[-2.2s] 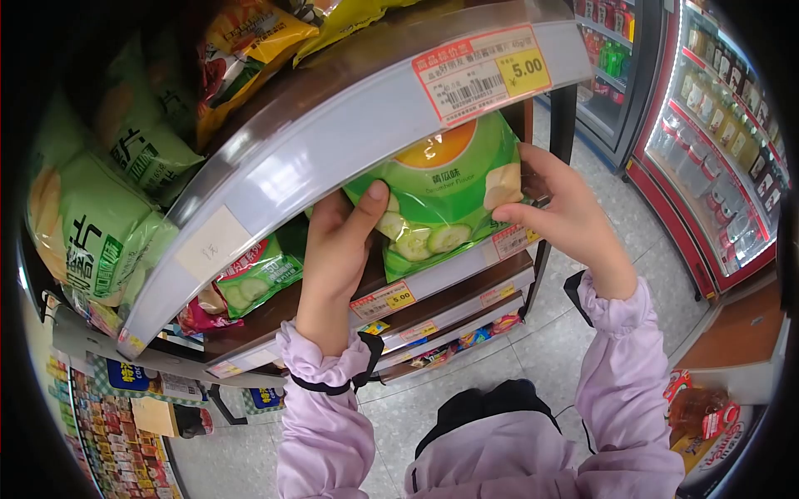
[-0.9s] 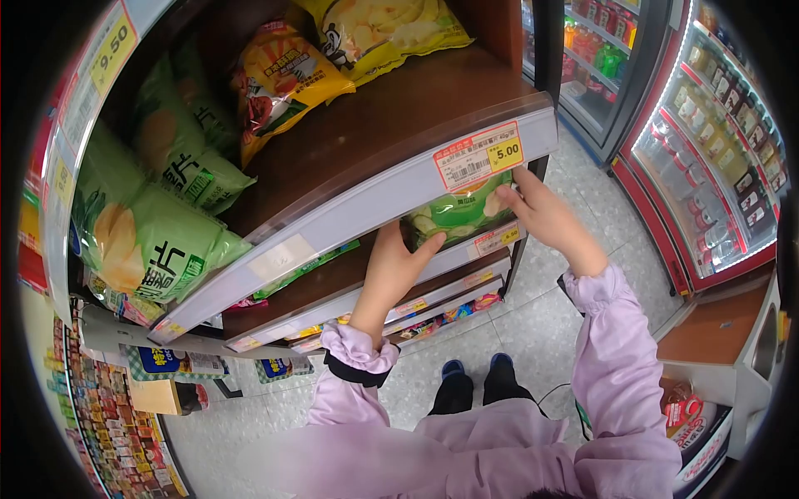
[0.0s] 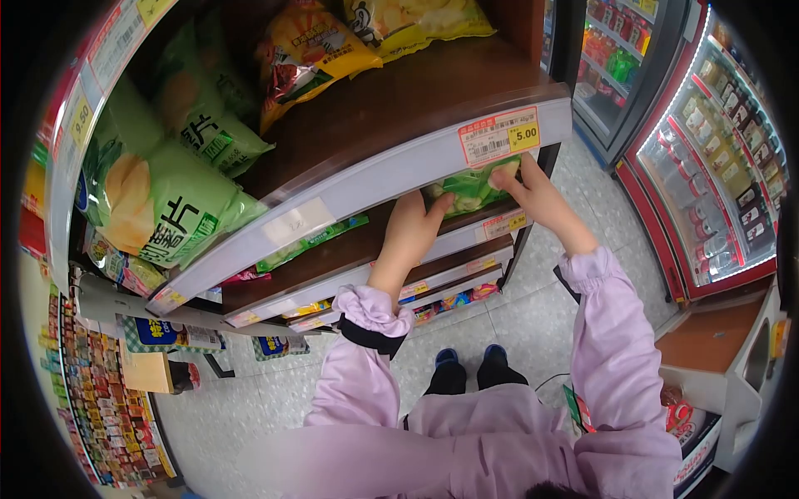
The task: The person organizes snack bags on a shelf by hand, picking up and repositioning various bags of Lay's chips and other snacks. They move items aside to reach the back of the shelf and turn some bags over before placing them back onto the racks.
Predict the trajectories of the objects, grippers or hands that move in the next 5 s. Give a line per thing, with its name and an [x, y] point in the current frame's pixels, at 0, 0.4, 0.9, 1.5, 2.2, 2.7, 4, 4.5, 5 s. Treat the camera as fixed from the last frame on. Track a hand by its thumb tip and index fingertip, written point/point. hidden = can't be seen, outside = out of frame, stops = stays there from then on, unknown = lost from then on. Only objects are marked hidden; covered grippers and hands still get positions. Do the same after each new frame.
left hand: [452, 194]/[428, 177] [454, 200]/[430, 171] [399, 253]/[392, 217] [355, 335]/[362, 326] [349, 372]/[355, 366] [325, 334]/[329, 322] [372, 338]/[374, 336] [399, 331]/[401, 328] [394, 333]/[396, 330]
right hand: [495, 176]/[501, 151] [500, 178]/[509, 145] [506, 226]/[522, 178] [403, 325]/[396, 301] [380, 375]/[375, 367] [356, 341]/[355, 334] [381, 331]/[377, 322] [407, 325]/[404, 318] [406, 331]/[403, 325]

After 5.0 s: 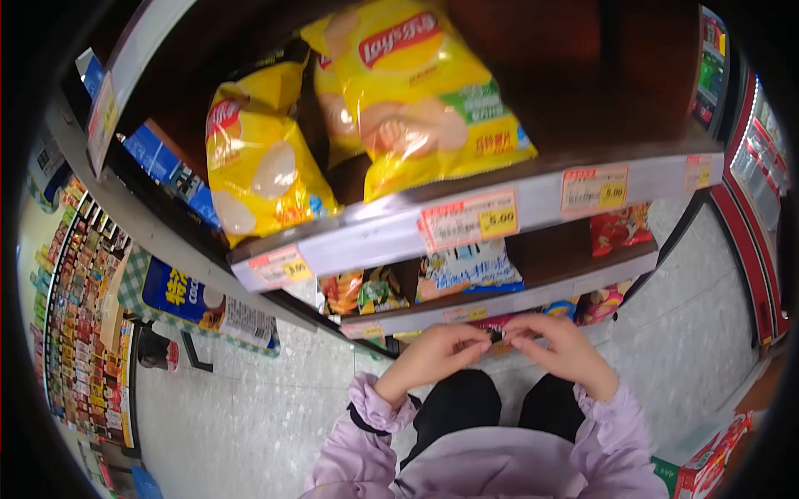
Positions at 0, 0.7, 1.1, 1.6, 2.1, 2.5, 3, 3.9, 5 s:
red Orion potato snack bag: [621, 228] [621, 228] [621, 228] [618, 216] [621, 265] [623, 320] [618, 333] [646, 341] [633, 317]
left hand: [482, 349]/[486, 343] [446, 343]/[452, 339] [514, 312]/[522, 297] [619, 225]/[603, 200] [608, 296]/[598, 263] [593, 374]/[591, 314] [584, 385]/[587, 330] [607, 392]/[616, 338] [608, 354]/[610, 320]
right hand: [519, 344]/[512, 329] [516, 349]/[510, 335] [599, 265]/[595, 252] [626, 222]/[640, 202] [642, 288]/[650, 259] [636, 370]/[644, 315] [656, 346]/[644, 321] [673, 374]/[677, 324] [682, 351]/[669, 317]

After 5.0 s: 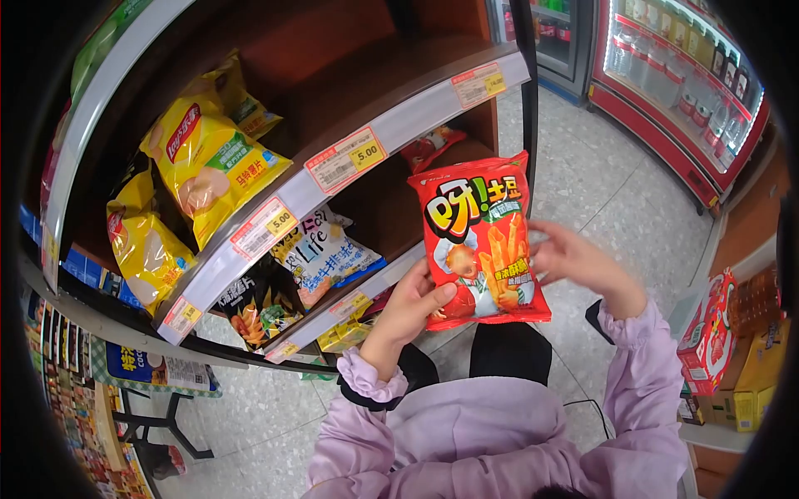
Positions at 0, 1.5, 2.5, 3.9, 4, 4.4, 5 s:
red Orion potato snack bag: [479, 243] [394, 23] [360, 31] [351, 35] stops
red Orion potato snack bag: [431, 147] hidden hidden [436, 157] [442, 154] [438, 155] [475, 164]
left hand: [454, 286]/[454, 256] [359, 39]/[336, 29] [363, 43]/[365, 32] [424, 171]/[412, 155] [421, 164]/[407, 155] [433, 181]/[423, 168] [454, 218]/[450, 188]
right hand: [535, 251]/[526, 226] [412, 36]/[408, 14] [402, 53]/[386, 23] [441, 152]/[452, 135] [442, 147]/[454, 136] [454, 156]/[460, 145] [498, 192]/[492, 174]

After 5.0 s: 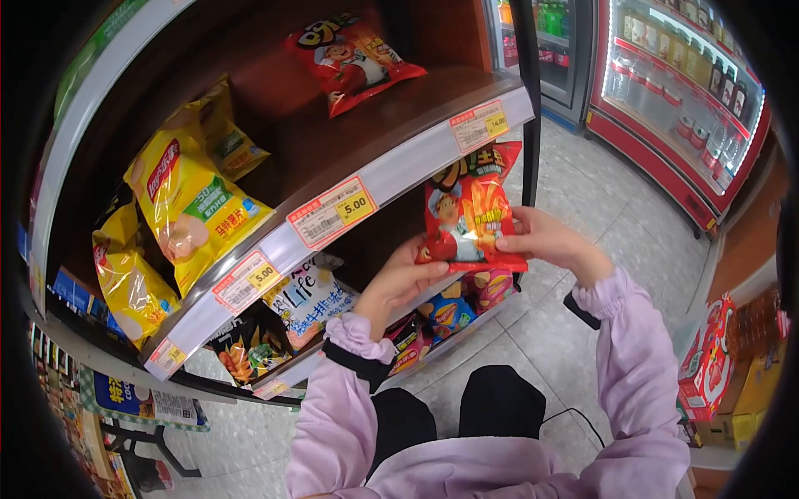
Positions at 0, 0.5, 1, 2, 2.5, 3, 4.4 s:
red Orion potato snack bag: [472, 210] [515, 257] [520, 142] [382, 50] [387, 61] [395, 60] [395, 60]
yellow Lay's chip bag: [190, 206] [190, 206] [190, 206] [190, 206] [190, 206] [193, 191] [437, 272]
left hand: [449, 268]/[445, 233] [477, 329]/[476, 275] [502, 300]/[422, 159] [363, 102]/[329, 72] [216, 144]/[195, 75] [170, 237]/[150, 223] [437, 327]/[399, 283]
right hand: [496, 242]/[490, 219] [543, 305]/[528, 280] [619, 193]/[582, 144] [403, 86]/[426, 51] [404, 80]/[431, 26] [204, 218]/[233, 175] [466, 313]/[467, 278]

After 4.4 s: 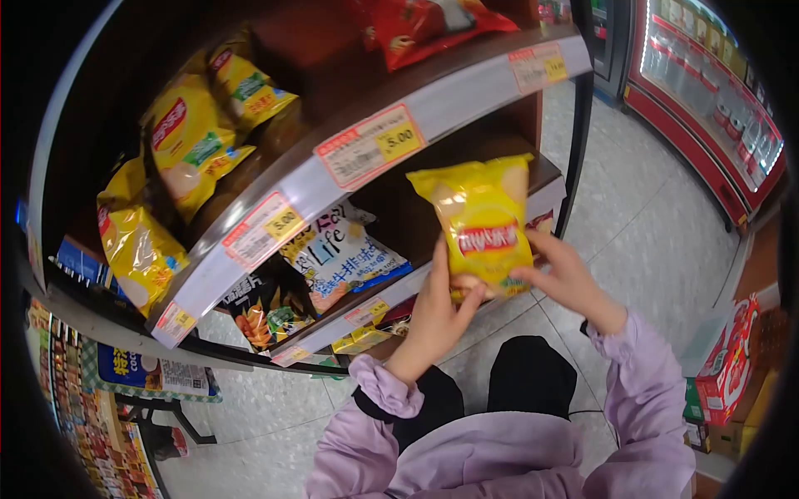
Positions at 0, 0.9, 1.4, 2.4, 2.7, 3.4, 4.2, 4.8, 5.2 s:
yellow Lay's chip bag: [482, 231] [473, 139] [474, 129] hidden hidden hidden hidden hidden hidden
yellow Lay's chip bag: [191, 140] [191, 140] [191, 140] [180, 135] [192, 127] [294, 82] [511, 199] [473, 139] [475, 145]
left hand: [480, 292]/[441, 239] [461, 137]/[444, 120] [452, 134]/[445, 116] [169, 206]/[163, 178] [182, 209]/[178, 176] [165, 175]/[180, 139] [501, 252]/[463, 200] [455, 140]/[432, 122] [460, 169]/[440, 135]
right hand: [514, 278]/[516, 238] [463, 123]/[465, 108] [495, 121]/[490, 110] [228, 141]/[242, 118] [189, 153]/[209, 127] [289, 53]/[315, 71] [545, 228]/[536, 202] [478, 134]/[491, 111] [501, 148]/[505, 121]

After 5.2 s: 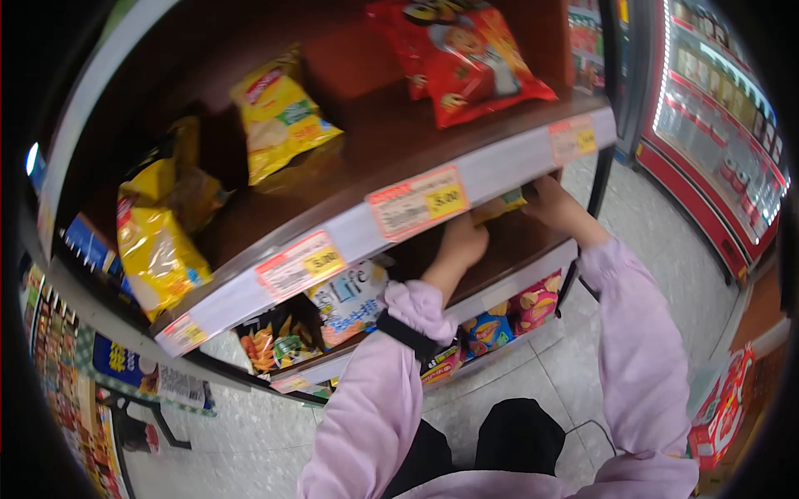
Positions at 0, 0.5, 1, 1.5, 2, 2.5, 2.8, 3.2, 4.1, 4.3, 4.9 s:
yellow Lay's chip bag: [499, 203] [476, 218] [476, 218] [476, 218] [476, 218] [476, 218] [476, 218] [476, 218] [476, 218] hidden hidden
yellow Lay's chip bag: [280, 117] [280, 117] [273, 103] [306, 113] [313, 99] [506, 309] [529, 241] [512, 200] [480, 234] hidden hidden
left hand: [484, 225]/[468, 190] [255, 189]/[273, 158] [278, 136]/[285, 140] [283, 123]/[279, 133] [243, 133]/[259, 169] [477, 392]/[451, 331] [516, 290]/[495, 267] [506, 229]/[485, 204] [362, 427]/[389, 376] [158, 310]/[159, 263] [137, 260]/[127, 257]
right hand: [522, 207]/[528, 181] [363, 195]/[359, 169] [303, 150]/[313, 126] [294, 119]/[330, 127] [292, 73]/[344, 81] [541, 376]/[532, 317] [553, 275]/[545, 258] [524, 222]/[525, 197] [492, 365]/[472, 321] [291, 380]/[275, 326] [153, 283]/[167, 250]

